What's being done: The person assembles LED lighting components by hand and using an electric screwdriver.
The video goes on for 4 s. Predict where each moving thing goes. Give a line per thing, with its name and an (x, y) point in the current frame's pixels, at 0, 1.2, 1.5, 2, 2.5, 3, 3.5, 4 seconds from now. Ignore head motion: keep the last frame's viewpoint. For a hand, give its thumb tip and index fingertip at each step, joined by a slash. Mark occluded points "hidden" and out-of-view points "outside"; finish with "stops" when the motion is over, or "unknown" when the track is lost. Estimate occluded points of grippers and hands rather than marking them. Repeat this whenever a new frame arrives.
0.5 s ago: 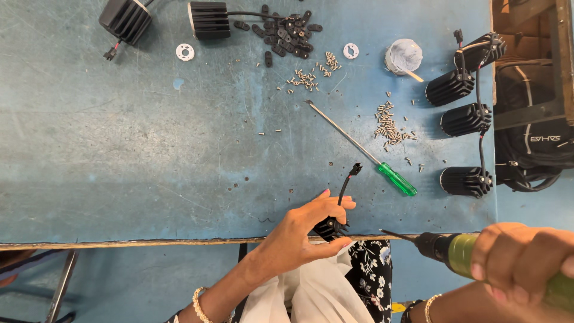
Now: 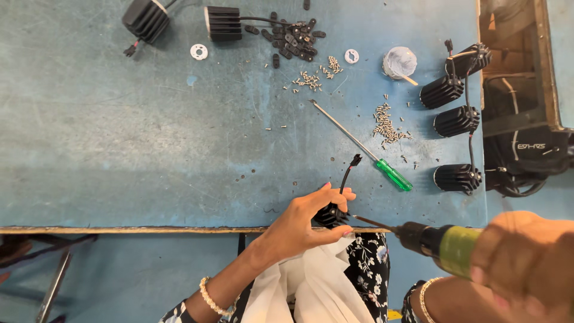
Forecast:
green electric screwdriver: (498, 258) (524, 241) (536, 253) outside outside outside outside outside
left hand: (347, 232)/(348, 203) (345, 236)/(343, 207) (344, 232)/(341, 207) (343, 230)/(338, 202) (342, 234)/(324, 192) (344, 236)/(325, 191) (344, 229)/(322, 190) (341, 231)/(329, 196)
right hand: (559, 306)/(552, 307) outside/(486, 212) outside/(467, 203) outside/(561, 238) outside/(491, 225) outside/(484, 224) outside/(470, 229) outside/(518, 240)

